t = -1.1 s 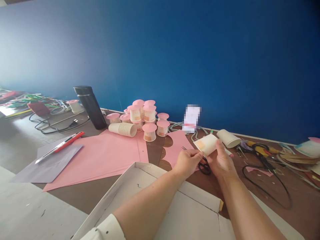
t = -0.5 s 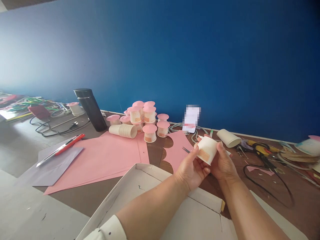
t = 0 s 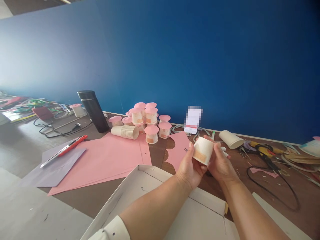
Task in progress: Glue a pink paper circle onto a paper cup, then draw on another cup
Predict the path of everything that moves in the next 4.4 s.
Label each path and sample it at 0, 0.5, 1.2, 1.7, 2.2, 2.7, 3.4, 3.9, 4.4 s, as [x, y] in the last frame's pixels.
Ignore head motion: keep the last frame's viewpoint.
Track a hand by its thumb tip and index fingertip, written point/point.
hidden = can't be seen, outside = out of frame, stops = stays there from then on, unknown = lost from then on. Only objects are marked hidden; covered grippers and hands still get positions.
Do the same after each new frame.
white paper cup with orange print: [203, 151] [194, 145] stops
left hand: [192, 142]/[203, 144] [188, 142]/[191, 142] [190, 142]/[191, 142] [192, 143]/[193, 144] stops
right hand: [217, 142]/[206, 137] [221, 143]/[219, 134] [206, 147]/[208, 144] stops

